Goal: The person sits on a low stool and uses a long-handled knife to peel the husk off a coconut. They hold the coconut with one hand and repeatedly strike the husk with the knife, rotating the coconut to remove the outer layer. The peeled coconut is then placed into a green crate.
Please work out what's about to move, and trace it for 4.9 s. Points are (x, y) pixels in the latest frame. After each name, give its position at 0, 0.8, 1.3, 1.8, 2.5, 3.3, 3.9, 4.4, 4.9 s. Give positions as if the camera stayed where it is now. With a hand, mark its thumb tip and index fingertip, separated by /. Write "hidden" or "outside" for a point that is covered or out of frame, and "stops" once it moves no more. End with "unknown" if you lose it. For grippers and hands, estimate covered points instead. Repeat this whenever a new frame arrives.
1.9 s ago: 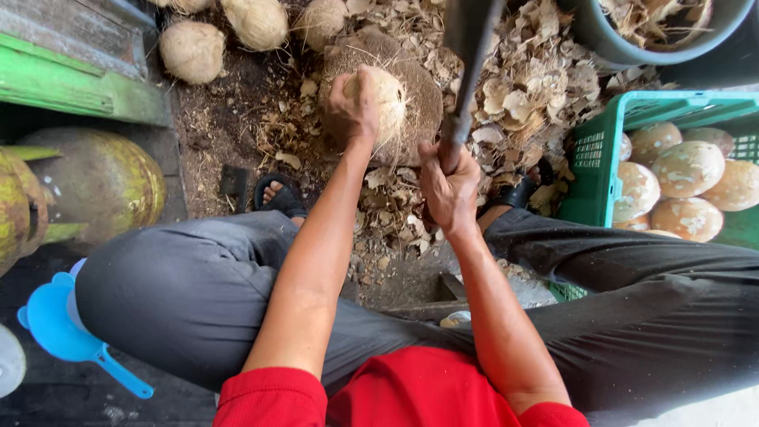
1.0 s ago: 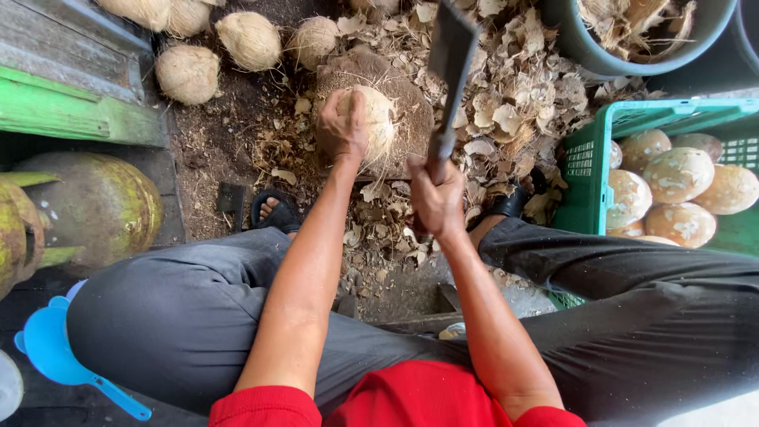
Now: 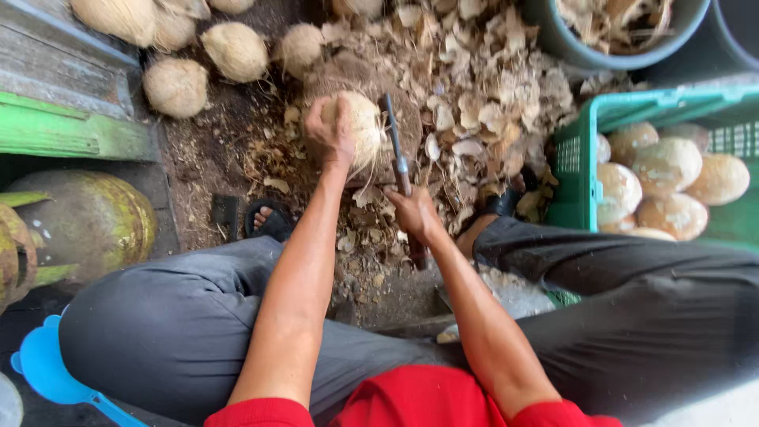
long-handled knife: (401, 168) (437, 124) (447, 122) (394, 156) (434, 136) (409, 155) (436, 121) (407, 159) (419, 140)
left hand: (343, 88)/(336, 99) (340, 80)/(344, 92) (342, 82)/(348, 94) (341, 83)/(348, 93) (347, 78)/(349, 86) (355, 85)/(350, 90) (350, 85)/(347, 89) (335, 79)/(328, 85) (343, 78)/(351, 101)
right hand: (385, 190)/(389, 199) (405, 166)/(405, 180) (402, 162)/(405, 179) (391, 170)/(398, 187) (398, 161)/(406, 182) (387, 184)/(398, 196) (395, 162)/(405, 181) (391, 177)/(399, 189) (395, 168)/(404, 188)

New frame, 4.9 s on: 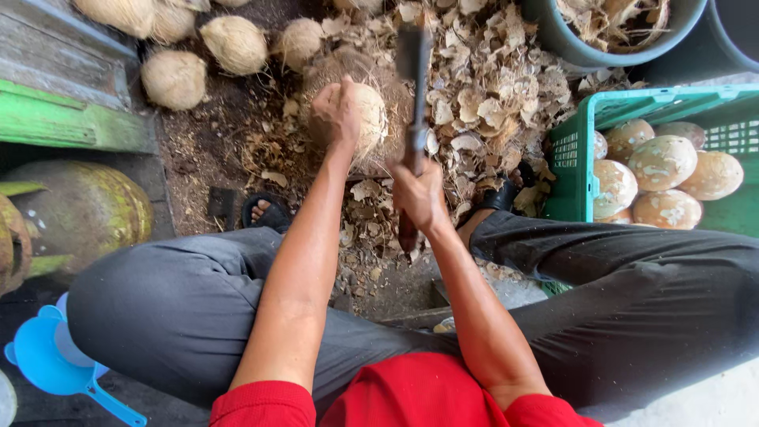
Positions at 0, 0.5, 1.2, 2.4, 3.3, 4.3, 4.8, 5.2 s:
long-handled knife: (416, 133) (443, 121) (409, 128) (419, 143) (414, 149) (445, 113) (419, 136) (421, 135)
left hand: (340, 70)/(349, 93) (342, 71)/(348, 90) (345, 69)/(348, 90) (346, 67)/(349, 88) (346, 69)/(348, 97) (342, 74)/(346, 87) (346, 72)/(351, 87) (363, 82)/(348, 95)
right hand: (392, 161)/(401, 180) (397, 157)/(407, 176) (386, 162)/(397, 183) (395, 156)/(400, 170) (395, 159)/(399, 174) (406, 153)/(413, 176) (396, 159)/(404, 179) (398, 154)/(407, 175)

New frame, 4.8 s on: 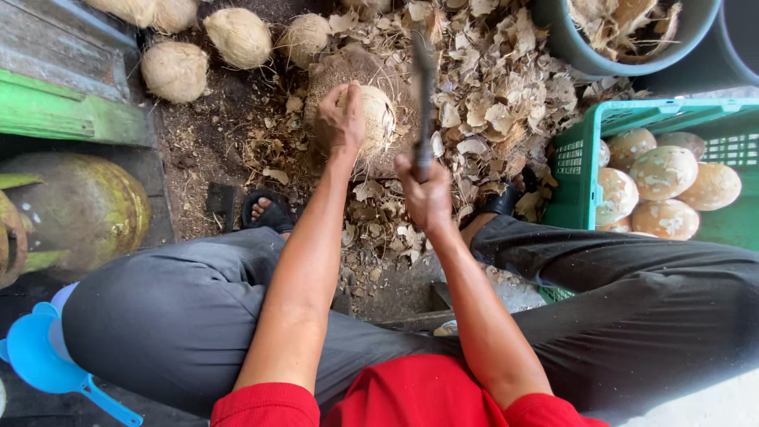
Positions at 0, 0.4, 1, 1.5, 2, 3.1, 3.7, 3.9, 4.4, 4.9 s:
long-handled knife: (425, 140) (425, 139) (421, 143) (425, 131) (414, 162) (407, 166) stops
left hand: (352, 73)/(356, 87) (369, 83)/(353, 95) (353, 80)/(352, 88) (352, 80)/(349, 89) (350, 82)/(346, 87) (357, 97)/(344, 90) (357, 84)/(349, 93) stops
right hand: (401, 162)/(407, 182) (402, 157)/(411, 179) (401, 166)/(409, 185) (397, 167)/(406, 188) (394, 172)/(403, 188) stops

